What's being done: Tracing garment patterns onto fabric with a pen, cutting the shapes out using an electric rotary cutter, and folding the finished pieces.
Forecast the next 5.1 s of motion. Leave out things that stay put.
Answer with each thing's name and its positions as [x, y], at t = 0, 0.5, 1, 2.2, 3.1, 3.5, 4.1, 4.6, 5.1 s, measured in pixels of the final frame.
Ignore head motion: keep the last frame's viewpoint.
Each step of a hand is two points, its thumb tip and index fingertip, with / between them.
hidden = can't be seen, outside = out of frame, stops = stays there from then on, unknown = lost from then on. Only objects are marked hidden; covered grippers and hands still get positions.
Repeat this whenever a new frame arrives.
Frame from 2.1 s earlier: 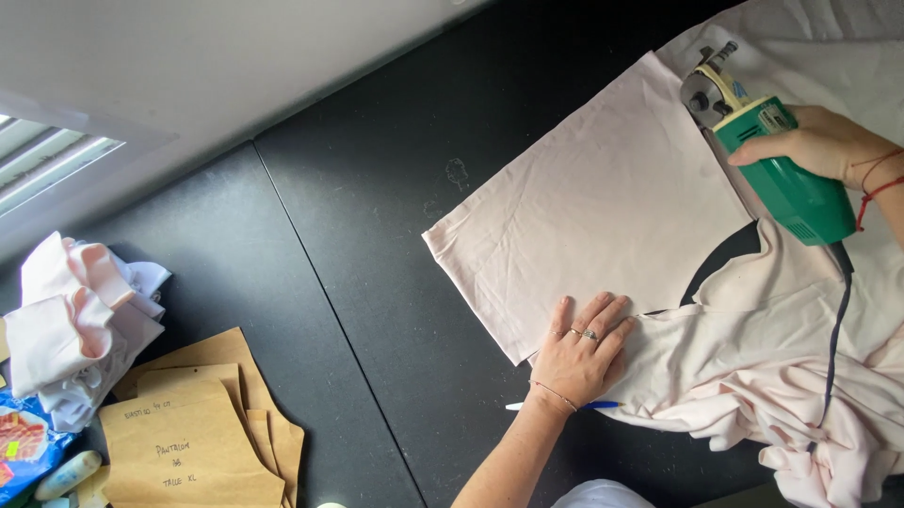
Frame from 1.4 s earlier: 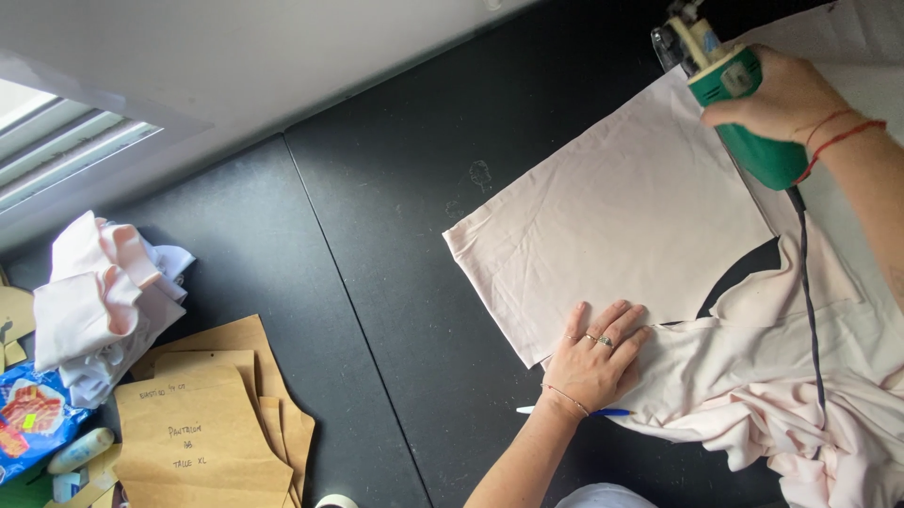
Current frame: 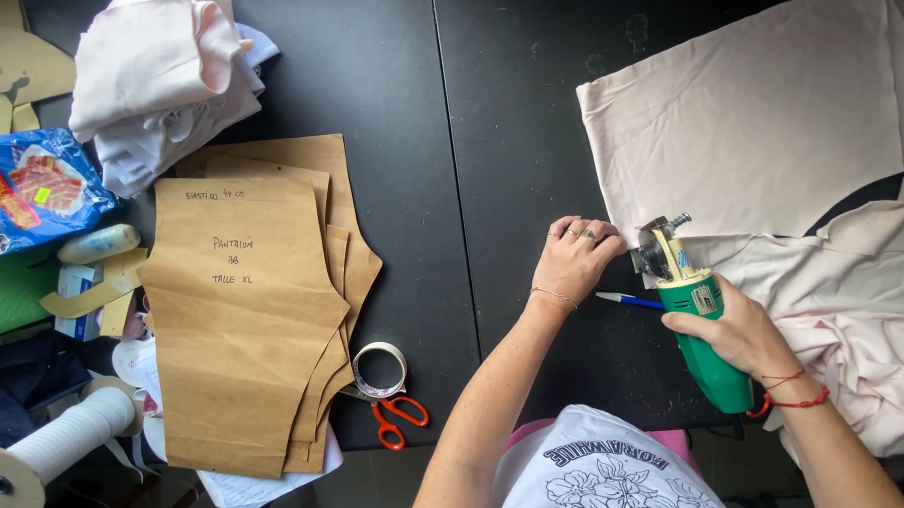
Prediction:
green electric rotary cutter: [696, 319] [676, 266] [666, 214] [656, 399] [564, 428] [557, 415] [539, 360] [509, 305] [531, 330]
long pink fabric scrap: hidden hidden [609, 180] [560, 366] [560, 366] [560, 366] [560, 366] [508, 305] [423, 331]
left hand: [609, 228]/[614, 246] [609, 234]/[609, 248] [573, 206]/[578, 203] [489, 378]/[471, 384] [482, 383]/[487, 389] [484, 386]/[484, 391] [485, 391]/[486, 390] [488, 394]/[489, 392] [375, 384]/[370, 381]
right hand: [667, 315]/[681, 295] [651, 265]/[663, 253] [636, 217]/[646, 211] [631, 404]/[638, 381] [540, 435]/[561, 407] [530, 416]/[550, 388] [511, 365]/[529, 337] [478, 315]/[498, 286] [512, 345]/[517, 313]

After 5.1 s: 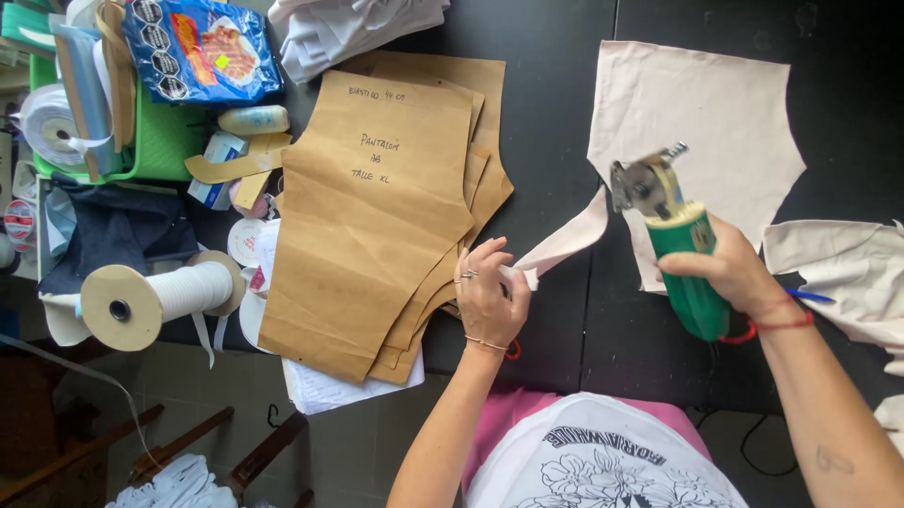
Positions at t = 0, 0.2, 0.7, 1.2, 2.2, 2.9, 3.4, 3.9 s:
green electric rotary cutter: [682, 247] [760, 316] [900, 408] [730, 414] [723, 345] [706, 264] [739, 270] [777, 327]
pink fabric pattern piece: [695, 141] [695, 141] [758, 228] [764, 236] stops
long pink fabric scrap: [562, 240] [550, 258] stops
short curved pink fabric scrap: hidden hidden hidden hidden hidden [644, 250] [651, 260] [587, 290]
left hand: [521, 270]/[520, 264] [618, 309]/[628, 306] [773, 392]/[815, 350] [644, 294]/[667, 289] [636, 298]/[660, 298] [639, 303]/[663, 296] [645, 282]/[644, 278] [557, 275]/[558, 273]
right hand: [661, 258]/[665, 234] [732, 328]/[730, 308] [856, 414]/[880, 384] [705, 411]/[715, 402] [697, 343]/[710, 334] [676, 267]/[681, 246] [713, 289]/[717, 268] [748, 339]/[755, 320]

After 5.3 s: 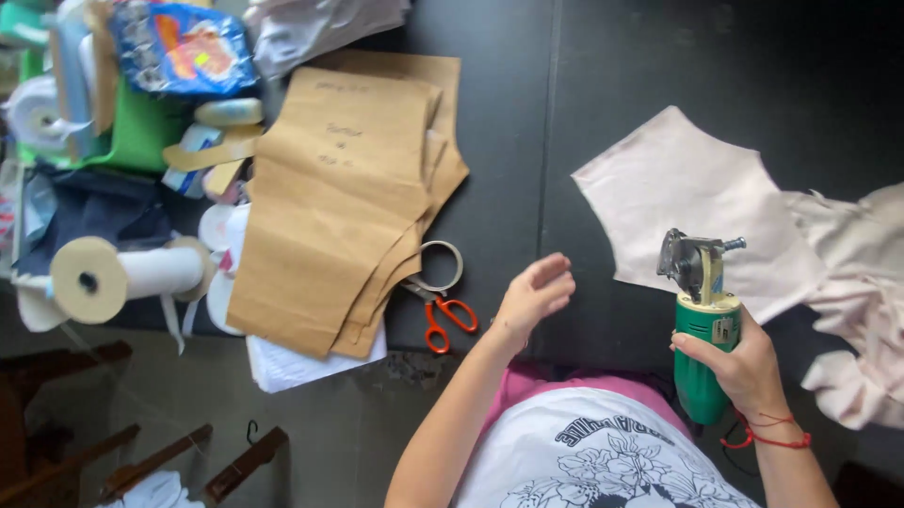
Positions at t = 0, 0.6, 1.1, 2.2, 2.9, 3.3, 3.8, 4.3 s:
green electric rotary cutter: [705, 327] [812, 366] [724, 335] [678, 289] [673, 260] [669, 238] [664, 207] [666, 193]
pink fabric pattern piece: [695, 209] [645, 208] [526, 233] stops
left hand: [571, 288]/[564, 260] [611, 203]/[610, 186] [567, 322]/[553, 328] [623, 241]/[607, 187] stops
right hand: [678, 337]/[693, 316] [763, 372]/[784, 360] [696, 347]/[708, 341] [660, 302]/[671, 295] [657, 275]/[666, 270] [654, 254]/[665, 249] [648, 225]/[660, 219] [647, 206]/[656, 199]

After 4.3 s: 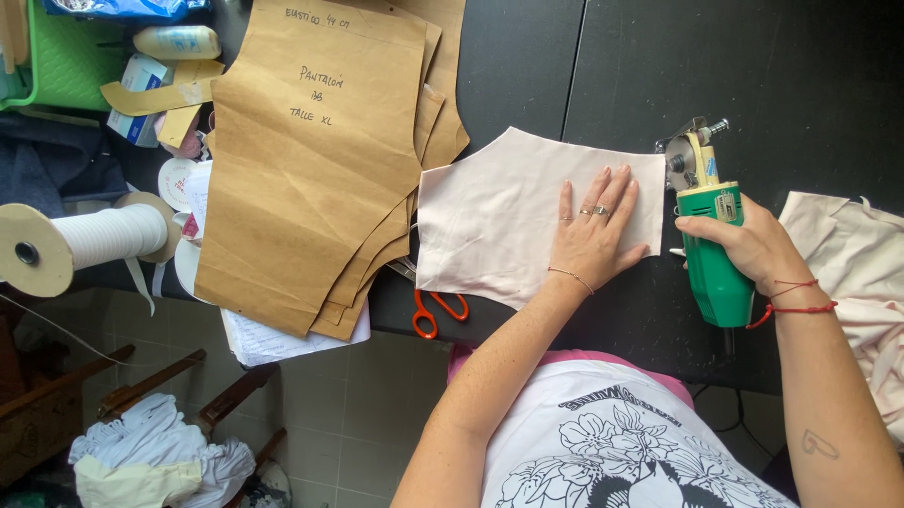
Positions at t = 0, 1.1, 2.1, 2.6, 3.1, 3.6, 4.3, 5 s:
blue and white pen: [747, 265] [747, 265] [734, 264] [792, 285] [762, 331] [691, 387] outside [890, 404]
masking tape roll: [429, 246] [429, 246] [429, 246] [429, 246] [427, 246] [618, 340] [692, 377] [688, 383]
pink fabric pattern piece: [533, 214] [538, 217] [625, 199] [592, 187] [603, 184] stops
left hand: [641, 246]/[634, 184] [467, 249]/[452, 249] [646, 248]/[621, 241] [640, 241]/[651, 192] [432, 287]/[431, 270] [644, 358]/[618, 347] [673, 371]/[657, 384] [682, 377]/[660, 382]
right hand: [679, 220]/[690, 209] [709, 368]/[755, 339] [741, 277]/[740, 268] [795, 318]/[802, 315] [789, 367]/[779, 360] [644, 349]/[627, 320] outside/[776, 386] [741, 337]/[750, 386]

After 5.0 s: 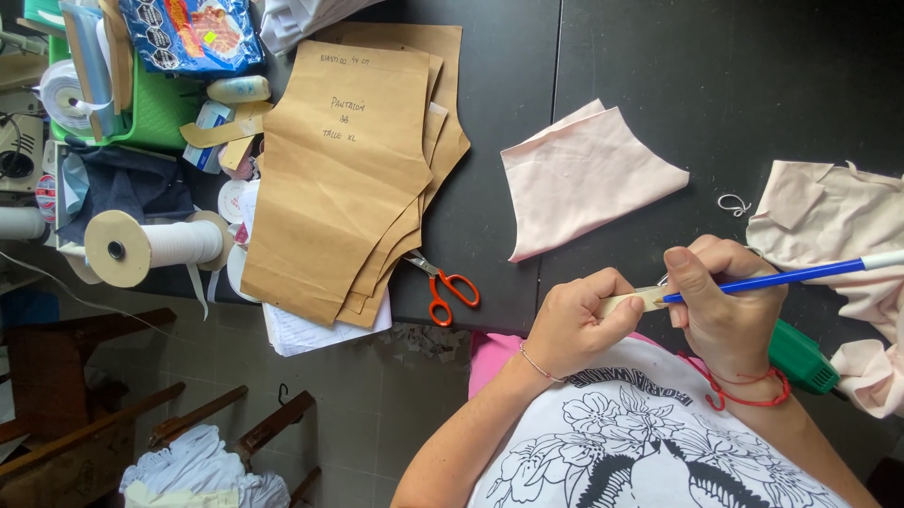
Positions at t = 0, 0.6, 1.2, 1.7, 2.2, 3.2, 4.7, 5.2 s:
green electric rotary cutter: [794, 356] [794, 356] [794, 356] [794, 356] [794, 356] [794, 356] [794, 356] outside
blue and white pen: [784, 278] [785, 276] [791, 272] [671, 320] [653, 311] [628, 191] [507, 170] [507, 170]
masking tape roll: [636, 301] [638, 299] [641, 298] [596, 258] [481, 212] [455, 238] stops
pink fabric pattern piece: [585, 176] [585, 176] [585, 176] [585, 176] [585, 176] [468, 56] outside outside
thin pink fabric trimming: [733, 205] [733, 205] [733, 205] [733, 205] [733, 205] hidden [813, 248] [861, 239]
left hand: [636, 303]/[623, 315] [636, 300]/[625, 316] [635, 300]/[624, 313] [600, 265]/[594, 266] [472, 208]/[474, 207] [419, 52]/[412, 44] [748, 224]/[743, 226] [754, 237]/[752, 248]
right hand: [670, 251]/[685, 294] [676, 246]/[692, 290] [720, 233]/[712, 282] [625, 260]/[627, 263] [600, 242]/[600, 245] [589, 171]/[595, 176] [838, 362]/[841, 352] [755, 366]/[790, 313]

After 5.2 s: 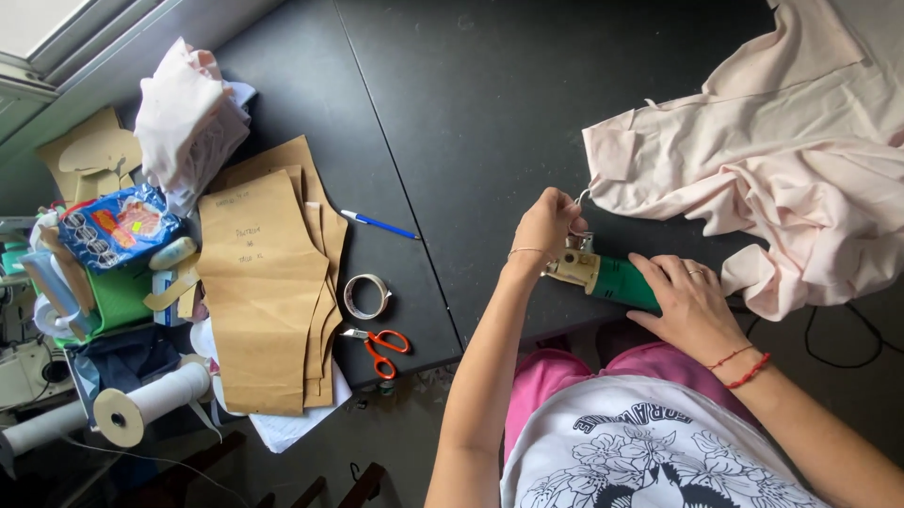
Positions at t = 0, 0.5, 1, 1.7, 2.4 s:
green electric rotary cutter: [610, 279] [464, 331] [362, 336] [447, 300] [447, 300]
large pale pink fabric sheet: [784, 162] [784, 162] [784, 162] outside [886, 35]
thin pink fabric trimming: [582, 200] [422, 429] hidden hidden hidden
left hand: [567, 209]/[572, 218] [421, 425]/[424, 424] [450, 431]/[446, 416] [679, 172]/[650, 193] [474, 102]/[437, 84]
right hand: [635, 316]/[634, 258] [508, 350]/[507, 307] [405, 345]/[412, 302] outside [653, 362]/[663, 370]

